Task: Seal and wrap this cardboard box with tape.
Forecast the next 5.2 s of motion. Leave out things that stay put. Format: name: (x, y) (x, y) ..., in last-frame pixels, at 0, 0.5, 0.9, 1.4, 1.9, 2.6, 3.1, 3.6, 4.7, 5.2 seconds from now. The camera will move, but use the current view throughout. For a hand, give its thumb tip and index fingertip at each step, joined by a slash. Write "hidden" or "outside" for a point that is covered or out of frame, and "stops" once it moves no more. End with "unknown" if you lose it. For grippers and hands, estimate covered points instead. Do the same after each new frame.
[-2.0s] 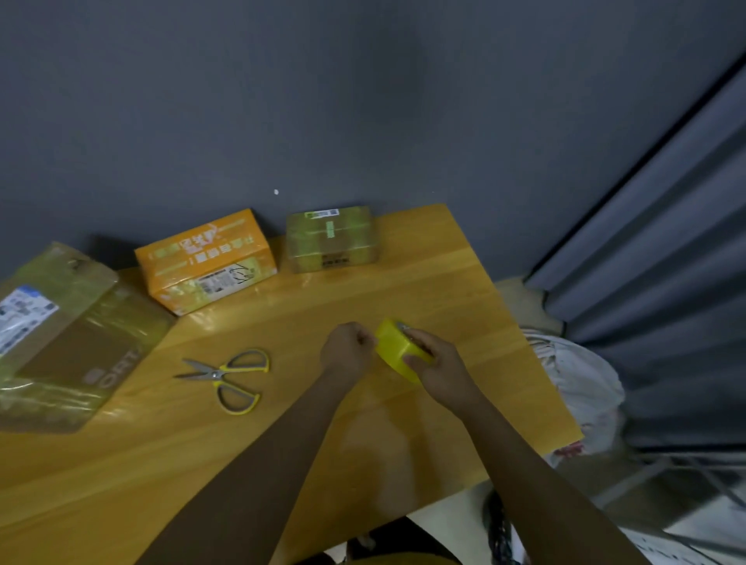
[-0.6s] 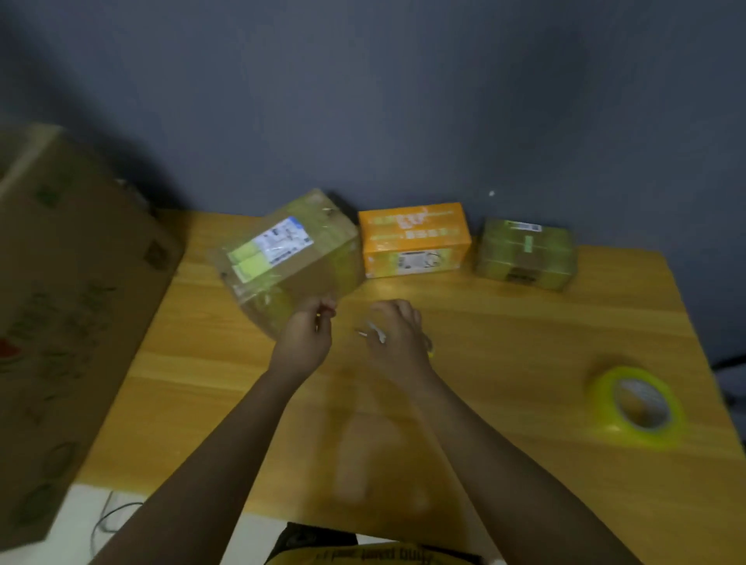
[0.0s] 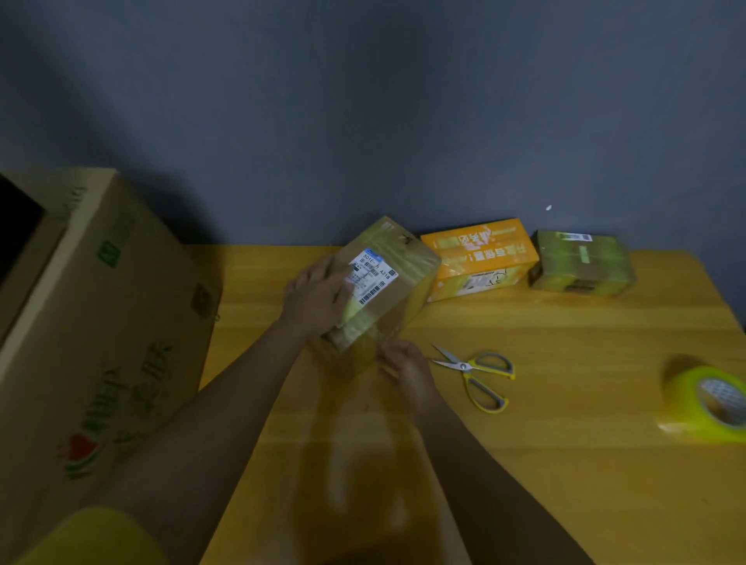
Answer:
taped brown cardboard box with shipping label: (373, 291) (358, 289) (358, 287) (354, 287) (352, 291) (348, 284) (352, 285) (346, 308) (352, 294) (348, 295)
left hand: (349, 283)/(350, 263) (349, 294)/(332, 282) (350, 293)/(329, 281) (349, 295)/(331, 280) (348, 296)/(328, 282) (399, 318)/(403, 285) (346, 326)/(339, 288) (347, 301)/(323, 274) (344, 298)/(317, 272) (340, 298)/(311, 273)
right hand: (382, 346)/(383, 347) (394, 330)/(409, 330) (383, 321)/(400, 296) (388, 351)/(390, 336) (392, 343)/(394, 328) (386, 320)/(392, 298) (390, 316)/(382, 300) (390, 338)/(377, 328) unknown

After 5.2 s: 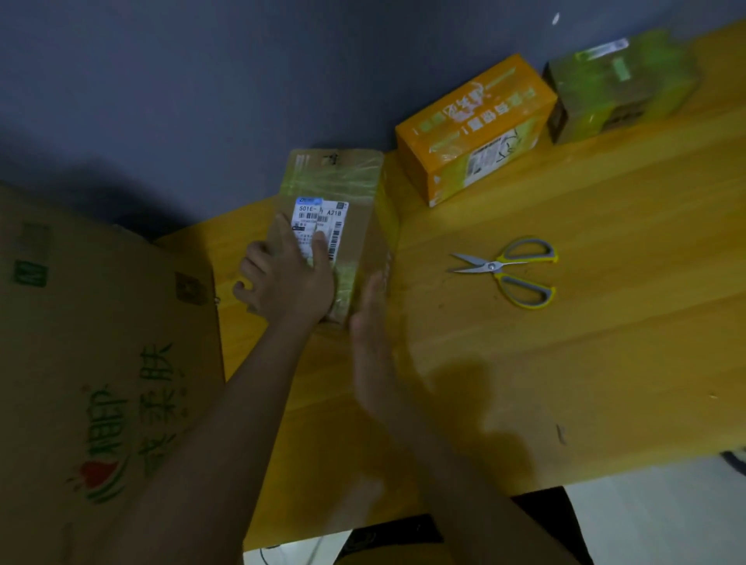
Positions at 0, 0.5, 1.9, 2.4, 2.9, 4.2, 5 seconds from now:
taped brown cardboard box with shipping label: (337, 231) (335, 236) (330, 231) (330, 228) (339, 233) (330, 272) (344, 306)
left hand: (315, 236)/(274, 219) (316, 234)/(274, 219) (316, 236)/(281, 216) (315, 237)/(282, 212) (315, 238)/(280, 210) (319, 261)/(273, 207) (317, 293)/(297, 262)

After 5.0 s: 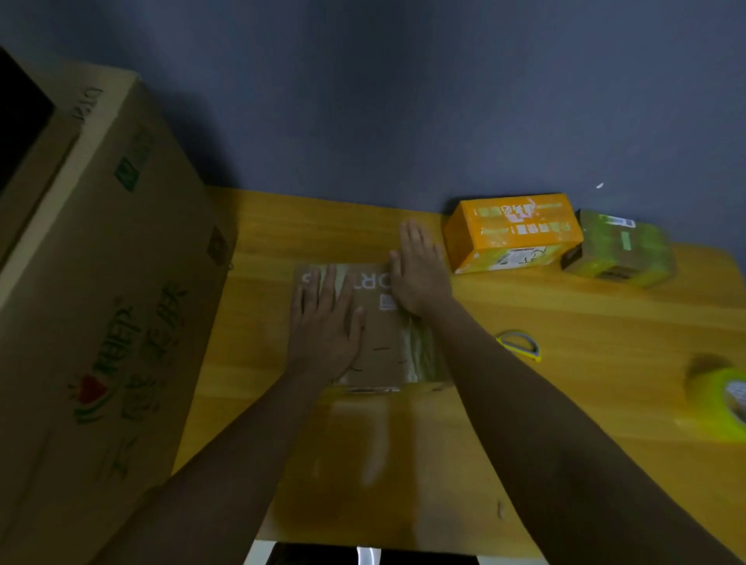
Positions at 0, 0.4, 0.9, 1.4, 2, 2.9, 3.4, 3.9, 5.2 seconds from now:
taped brown cardboard box with shipping label: (371, 326) (370, 324) (382, 332) (386, 327) (361, 330) (361, 334) (360, 325) (365, 322) (334, 307)
left hand: (359, 306)/(347, 271) (351, 303)/(343, 268) (369, 314)/(362, 277) (366, 309)/(360, 274) (326, 279)/(282, 252) (385, 278)/(383, 243) (328, 300)/(294, 271) (355, 338)/(339, 297) (310, 295)/(287, 284)
right hand: (395, 252)/(406, 225) (387, 350)/(404, 315) (391, 258)/(403, 229) (400, 399)/(400, 346) (402, 307)/(414, 280) (392, 265)/(401, 245) (394, 264)/(404, 246) (420, 321)/(440, 287) (374, 313)/(384, 288)

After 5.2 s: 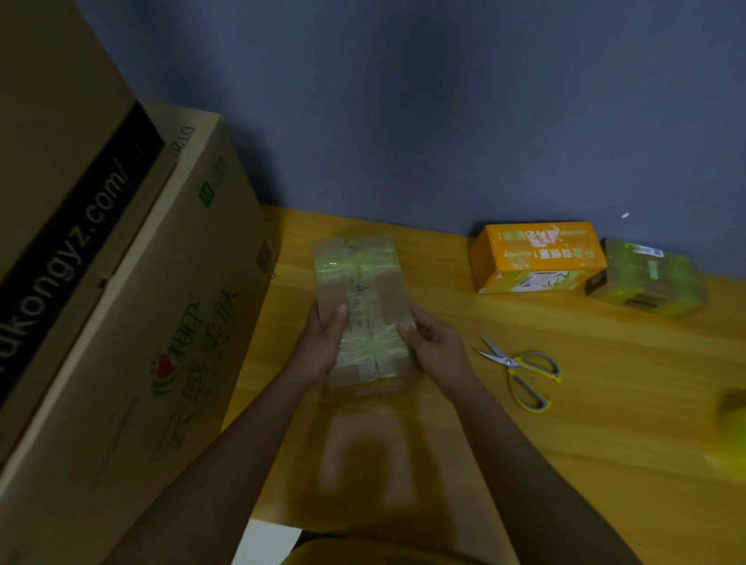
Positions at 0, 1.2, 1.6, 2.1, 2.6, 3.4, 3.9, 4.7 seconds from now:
left hand: (345, 302)/(324, 292) (342, 248)/(329, 235) (325, 243)/(322, 233) (340, 247)/(338, 236) (344, 245)/(340, 235) (368, 300)/(335, 268) (294, 300)/(305, 319) (322, 309)/(287, 287)
right hand: (400, 321)/(411, 300) (366, 245)/(389, 223) (383, 235)/(393, 225) (348, 239)/(354, 211) (390, 304)/(387, 275) (424, 320)/(395, 326) (362, 329)/(361, 313) (405, 325)/(439, 302)

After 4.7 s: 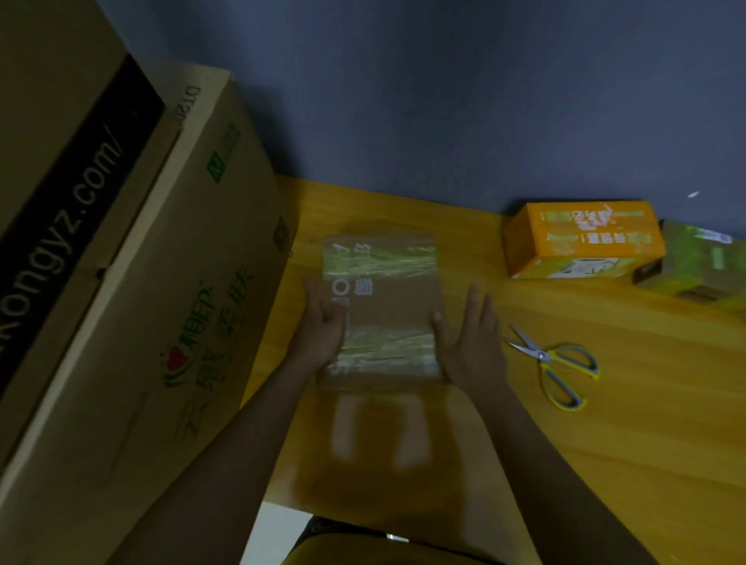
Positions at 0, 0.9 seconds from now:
taped brown cardboard box with shipping label: (381, 310) (431, 205)
left hand: (343, 296)/(305, 271) (395, 224)/(357, 178)
right hand: (434, 316)/(471, 291) (465, 240)/(447, 199)

